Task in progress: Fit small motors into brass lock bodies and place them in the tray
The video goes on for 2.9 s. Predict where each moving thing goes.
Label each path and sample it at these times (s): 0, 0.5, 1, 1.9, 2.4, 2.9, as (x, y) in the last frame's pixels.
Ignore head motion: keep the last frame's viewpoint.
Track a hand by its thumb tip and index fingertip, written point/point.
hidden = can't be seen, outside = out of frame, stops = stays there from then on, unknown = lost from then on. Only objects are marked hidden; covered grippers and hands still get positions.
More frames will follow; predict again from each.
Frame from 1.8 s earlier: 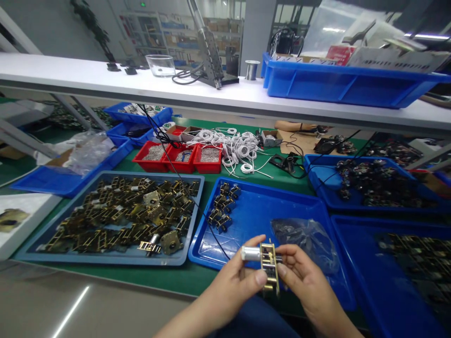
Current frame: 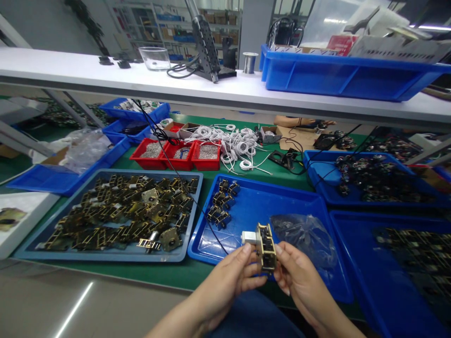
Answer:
brass lock body with motor: (265, 248) (259, 258) (258, 267) (234, 241) (236, 241) (239, 241)
left hand: (252, 245)/(269, 246) (258, 262)/(266, 246) (270, 295)/(252, 240) (238, 243)/(237, 230) unknown
right hand: (273, 244)/(275, 262) (265, 259)/(265, 264) (275, 298)/(272, 268) (312, 225)/(309, 230) (293, 225)/(294, 225) (310, 227)/(308, 231)

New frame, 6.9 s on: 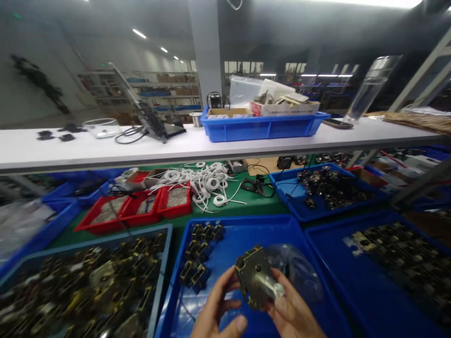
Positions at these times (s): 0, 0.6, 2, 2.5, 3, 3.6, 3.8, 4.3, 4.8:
brass lock body with motor: (255, 277) outside outside outside outside outside outside outside outside
right hand: (280, 301)/(263, 270) (243, 336)/(233, 319) outside/(236, 307) outside/(237, 309) outside outside outside outside outside

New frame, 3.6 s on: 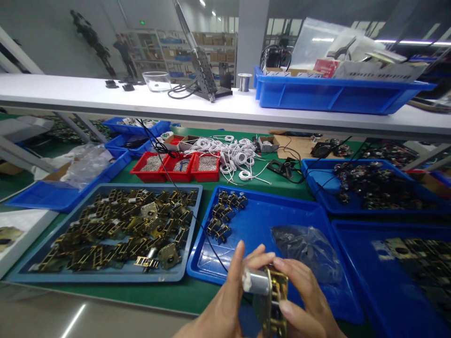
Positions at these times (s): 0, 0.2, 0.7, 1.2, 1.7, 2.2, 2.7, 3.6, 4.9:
brass lock body with motor: (273, 297) (273, 300) (261, 276) (262, 273) (259, 273) (258, 272) (267, 279) (269, 277) (268, 282)
left hand: (272, 334)/(241, 248) outside/(250, 254) (272, 308)/(258, 262) (272, 308)/(259, 265) (272, 307)/(256, 263) (269, 311)/(248, 249) (272, 331)/(251, 243) (274, 316)/(245, 233) (269, 329)/(250, 240)
right hand: (279, 304)/(283, 299) (288, 314)/(278, 305) (287, 294)/(271, 286) (286, 295)/(270, 285) (284, 294)/(269, 283) (279, 290)/(277, 265) (269, 307)/(278, 248) (275, 295)/(272, 244) (273, 325)/(267, 251)

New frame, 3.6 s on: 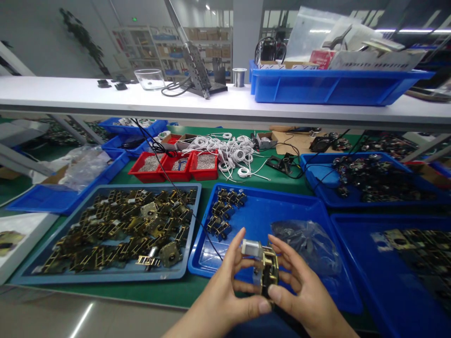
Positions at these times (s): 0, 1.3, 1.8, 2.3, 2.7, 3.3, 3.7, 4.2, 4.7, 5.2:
brass lock body with motor: (267, 272) (265, 277) (268, 279) (266, 281) (264, 278) (267, 274) (270, 267) (260, 267) (253, 273) (235, 258)
left hand: (271, 310)/(243, 230) (266, 323)/(248, 236) (273, 326)/(247, 239) (264, 336)/(246, 237) (260, 327)/(247, 236) (274, 325)/(248, 236) (273, 303)/(248, 236) (255, 284)/(248, 237) (265, 290)/(241, 235) (246, 262)/(231, 236)
right hand: (273, 290)/(270, 240) (270, 319)/(265, 247) (283, 322)/(263, 250) (276, 330)/(265, 249) (269, 318)/(264, 249) (283, 292)/(265, 248) (283, 250)/(256, 251) (257, 297)/(261, 247) (305, 246)/(303, 247) (301, 238)/(303, 238)

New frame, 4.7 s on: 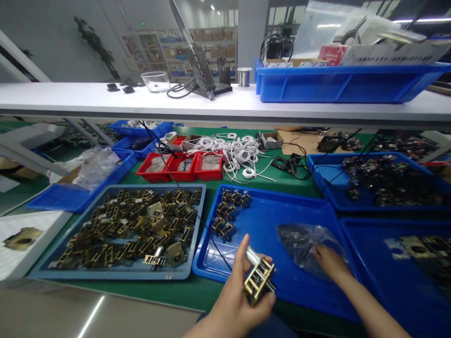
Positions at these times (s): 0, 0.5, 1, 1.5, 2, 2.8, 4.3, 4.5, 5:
brass lock body with motor: (258, 279) (239, 262) (253, 278) (246, 264) (252, 266) (250, 271) hidden hidden hidden
brass lock body with motor: (414, 247) (414, 247) (414, 247) (414, 247) (414, 247) (414, 247) hidden hidden (428, 250)
left hand: (270, 298)/(246, 239) (250, 267)/(235, 239) (257, 286)/(257, 253) (255, 274)/(243, 241) (262, 281)/(251, 243) (256, 287)/(251, 249) unknown
right hand: (311, 250)/(310, 251) (308, 242)/(310, 242) (313, 248)/(313, 247) (319, 245)/(317, 245) (269, 274)/(266, 278) (269, 274)/(264, 280) (446, 257)/outside (435, 258)/(441, 258) (417, 254)/(421, 255)

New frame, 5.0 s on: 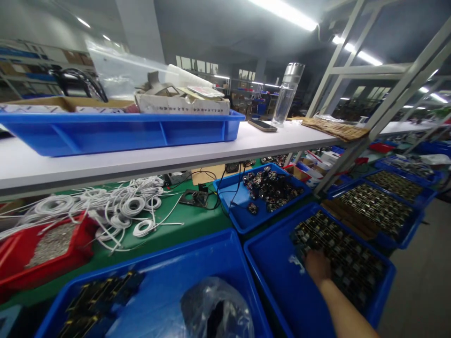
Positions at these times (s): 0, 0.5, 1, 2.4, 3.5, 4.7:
right hand: (304, 255)/(306, 253) outside unknown

